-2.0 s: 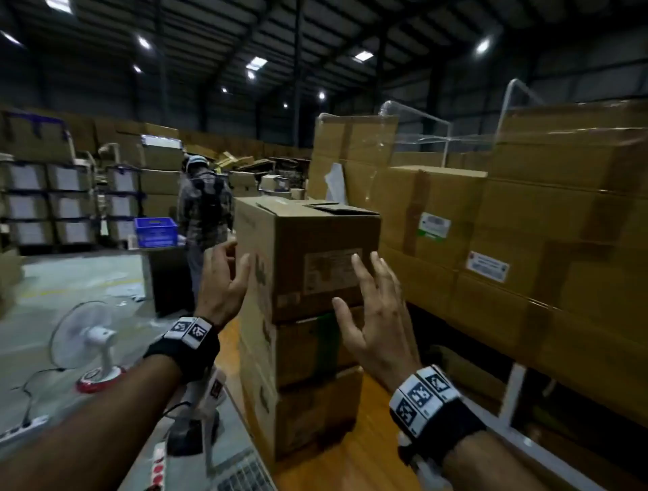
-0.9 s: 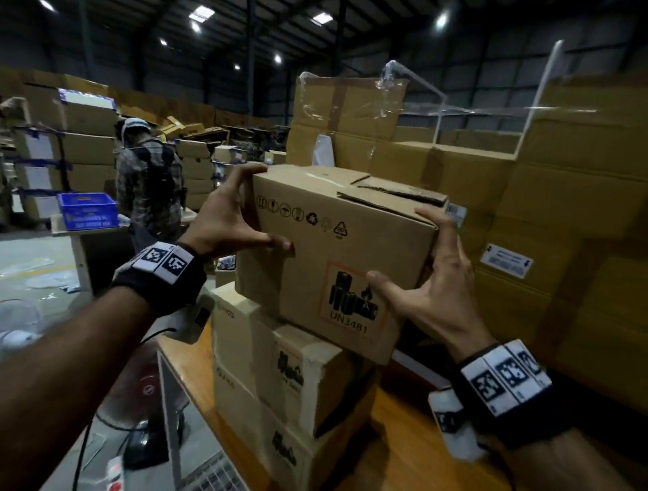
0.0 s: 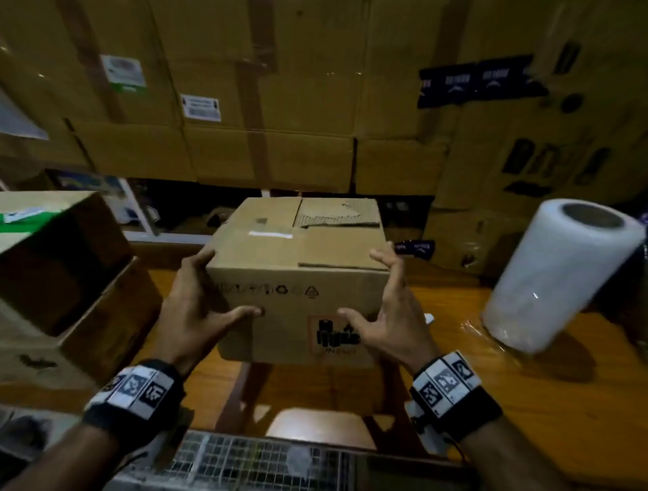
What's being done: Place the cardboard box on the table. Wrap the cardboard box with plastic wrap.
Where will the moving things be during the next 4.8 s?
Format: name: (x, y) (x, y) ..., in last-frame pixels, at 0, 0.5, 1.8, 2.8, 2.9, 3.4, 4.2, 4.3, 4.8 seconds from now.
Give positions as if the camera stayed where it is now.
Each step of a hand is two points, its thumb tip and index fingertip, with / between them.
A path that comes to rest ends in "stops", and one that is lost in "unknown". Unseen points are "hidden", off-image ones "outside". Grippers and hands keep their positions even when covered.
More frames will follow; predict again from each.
cardboard box with torn top flap: (299, 278) (306, 296) (319, 277) (311, 261) stops
roll of clear plastic wrap: (559, 273) (559, 273) (559, 273) (549, 269) (537, 265) (458, 264) (445, 270) stops
left hand: (256, 313)/(216, 251) (285, 343)/(250, 294) (343, 335)/(353, 274) (346, 308)/(352, 260) (353, 308)/(354, 260) (429, 324)/(417, 322) (321, 308)/(320, 309) (311, 301)/(310, 297) (307, 288)/(293, 280)
right hand: (337, 310)/(375, 250) (393, 347)/(397, 299) (536, 316)/(552, 285) (526, 266)/(531, 250) (510, 261)/(518, 249) (428, 263)/(433, 252) (421, 276)/(414, 236) (413, 272)/(412, 232) (376, 291)/(373, 265)

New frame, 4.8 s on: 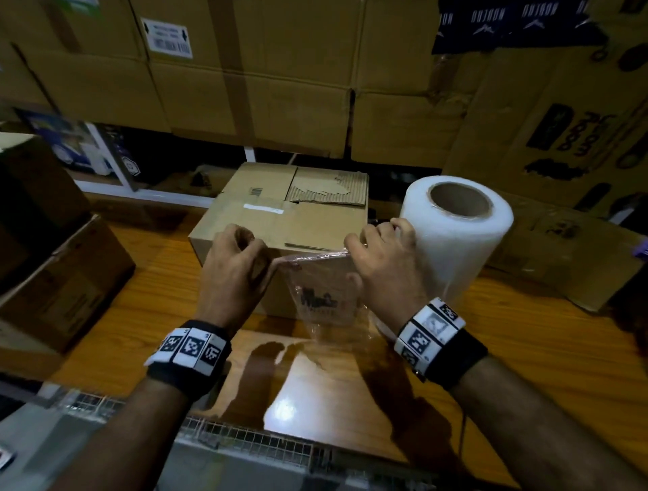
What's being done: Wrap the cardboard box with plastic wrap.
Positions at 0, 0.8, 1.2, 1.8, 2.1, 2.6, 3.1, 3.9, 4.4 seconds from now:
roll of clear plastic wrap: (443, 253) (443, 253) (443, 253) (443, 253) (443, 253) (443, 253) (429, 258) (425, 241) (425, 229)
left hand: (276, 269)/(259, 258) (302, 240)/(296, 228) (310, 271)/(320, 235) (289, 272)/(317, 231) (291, 278)/(316, 229) (292, 261)/(308, 231) (368, 284)/(341, 241) (341, 287)/(319, 254) (309, 299)/(294, 262)
right hand: (355, 278)/(353, 248) (334, 312)/(341, 279) (292, 336)/(321, 299) (264, 336)/(280, 327) (270, 351)/(266, 311) (338, 294)/(336, 284) (432, 268)/(456, 230) (412, 249)/(436, 203) (406, 230)/(445, 188)

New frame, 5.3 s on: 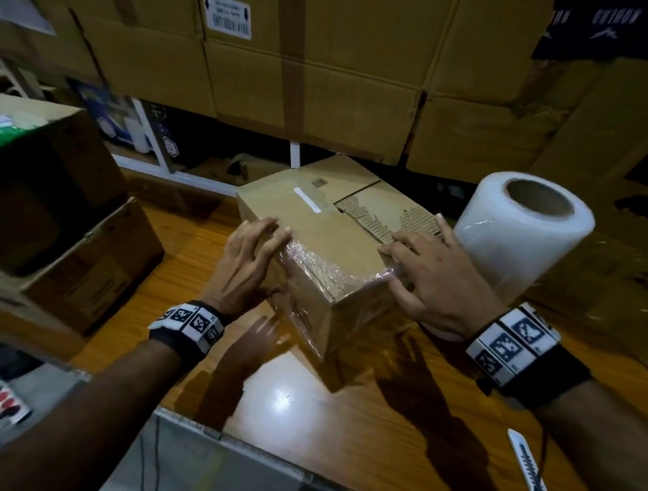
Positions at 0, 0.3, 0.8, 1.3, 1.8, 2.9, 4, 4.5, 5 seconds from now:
cardboard box with torn top flap: (334, 248) (332, 248) (332, 248) (340, 247) (347, 249) (352, 252) stops
roll of clear plastic wrap: (506, 248) (506, 248) (506, 248) (506, 248) (506, 248) (503, 258) (519, 265) (516, 265) (500, 257)
left hand: (289, 288)/(284, 227) (253, 272)/(224, 240) (314, 271)/(282, 259) (353, 268)/(309, 232) (359, 308)/(323, 246) (331, 251)/(313, 221) (367, 264)/(381, 249) (375, 297)/(384, 242) (359, 278)/(368, 249)
right hand: (389, 274)/(384, 253) (377, 269)/(384, 258) (372, 267)/(385, 257) (374, 257)/(389, 254) (479, 253)/(517, 176) (468, 243)/(518, 211) (473, 230)/(514, 206) (498, 248)/(505, 198) (464, 239)/(490, 211)

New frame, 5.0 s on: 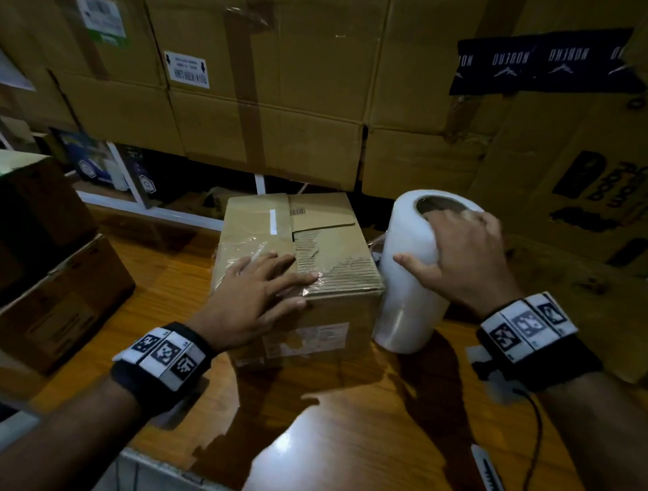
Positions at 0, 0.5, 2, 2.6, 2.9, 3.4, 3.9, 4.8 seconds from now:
cardboard box with torn top flap: (299, 275) (298, 272) (293, 273) (284, 281) (288, 291) (274, 296) (262, 299) (273, 295)
roll of clear plastic wrap: (423, 271) (414, 270) (433, 286) (438, 292) (424, 294) (399, 290) (381, 289) (398, 289)
left hand: (300, 299)/(314, 271) (313, 267)/(275, 237) (396, 292)/(331, 253) (358, 332)/(312, 295) (305, 365)/(289, 302) (242, 375)/(255, 300) (232, 366)/(240, 293) (274, 348)/(283, 306)
right hand: (399, 256)/(426, 229) (409, 256)/(425, 222) (439, 260)/(425, 220) (422, 270)/(427, 214) (402, 274)/(446, 233) (403, 268)/(448, 230) (371, 256)/(434, 224) (377, 255)/(435, 229)

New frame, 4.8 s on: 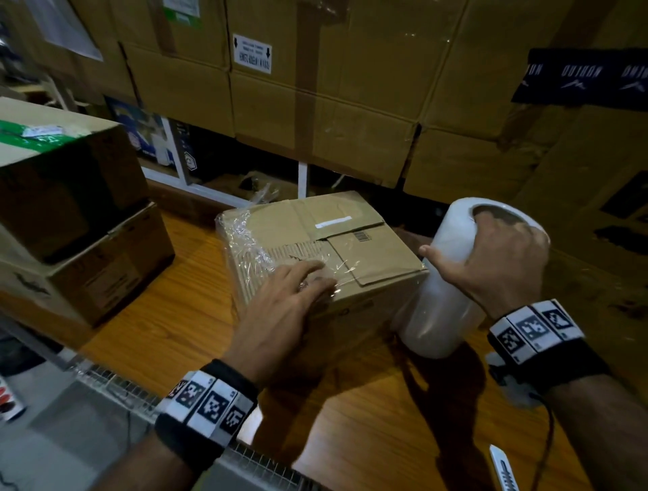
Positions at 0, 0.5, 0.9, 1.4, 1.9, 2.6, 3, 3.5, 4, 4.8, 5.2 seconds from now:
cardboard box with torn top flap: (322, 275) (320, 276) (320, 271) (314, 268) (312, 274) (302, 266) (304, 261) (334, 276) stops
roll of clear plastic wrap: (462, 278) (465, 279) (462, 277) (458, 271) (463, 273) (463, 275) (477, 282) (470, 278) (469, 281) (476, 282) (479, 279)
left hand: (320, 325)/(329, 287) (372, 309)/(356, 253) (368, 301)/(347, 274) (342, 272)/(331, 269) (427, 303)/(381, 259) (388, 314)/(360, 297) (361, 321)/(333, 294) (303, 332)/(310, 303) (319, 285)/(305, 280) (384, 307)/(370, 278) (424, 305)/(390, 267)
right hand: (423, 249)/(483, 232) (426, 249)/(484, 224) (454, 271)/(478, 226) (457, 242)/(481, 226) (466, 246)/(476, 222) (468, 264)/(479, 227) (474, 274)/(499, 235) (461, 259)/(502, 235) (451, 250)/(492, 233) (473, 259)/(488, 225) (469, 247)/(484, 213)

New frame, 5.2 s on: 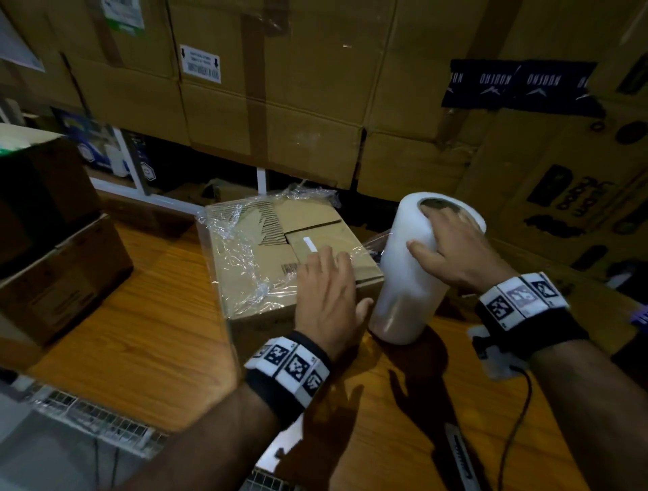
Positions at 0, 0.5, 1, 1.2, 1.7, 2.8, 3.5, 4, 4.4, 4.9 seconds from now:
cardboard box with torn top flap: (289, 278) (288, 278) (275, 280) (266, 276) (262, 272) (272, 274) (273, 281) (279, 279) stops
left hand: (372, 296)/(340, 262) (384, 283)/(349, 262) (371, 289)/(337, 266) (353, 313)/(326, 290) (320, 324)/(303, 296) (274, 304)/(258, 302) (276, 303)/(275, 292) (306, 301)/(273, 290) (275, 322)/(261, 295) (357, 295)/(338, 253)
right hand: (408, 239)/(422, 208) (423, 248)/(432, 221) (420, 247)/(428, 210) (401, 248)/(424, 214) (400, 248)/(428, 215) (408, 236)/(431, 217) (408, 236)/(431, 219) (416, 242)/(430, 217) (405, 227)/(433, 218) (396, 230)/(430, 219)

